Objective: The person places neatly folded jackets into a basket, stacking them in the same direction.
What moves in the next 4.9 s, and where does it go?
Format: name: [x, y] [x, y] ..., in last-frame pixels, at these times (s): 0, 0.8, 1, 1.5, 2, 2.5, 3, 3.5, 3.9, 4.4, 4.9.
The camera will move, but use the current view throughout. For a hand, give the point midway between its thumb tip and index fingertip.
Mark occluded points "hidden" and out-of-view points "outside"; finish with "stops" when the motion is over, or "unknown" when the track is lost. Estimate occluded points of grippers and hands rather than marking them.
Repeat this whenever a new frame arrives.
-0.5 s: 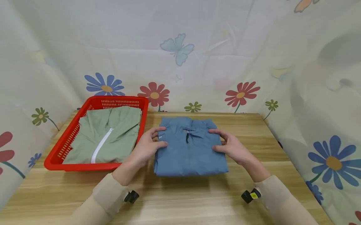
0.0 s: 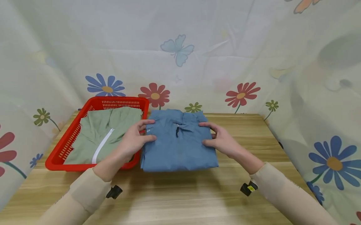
folded blue jacket: [179, 141] [152, 134] [144, 133] [126, 132] [114, 132] [103, 133] stops
left hand: [153, 128] [128, 121] [122, 121] [106, 120] [93, 121] [83, 122] [82, 122] [75, 118] [75, 118] [75, 118] [78, 118]
right hand: [195, 132] [173, 125] [166, 124] [150, 122] [138, 122] [130, 123] [128, 122] [134, 122] [137, 126] [130, 134] [131, 139]

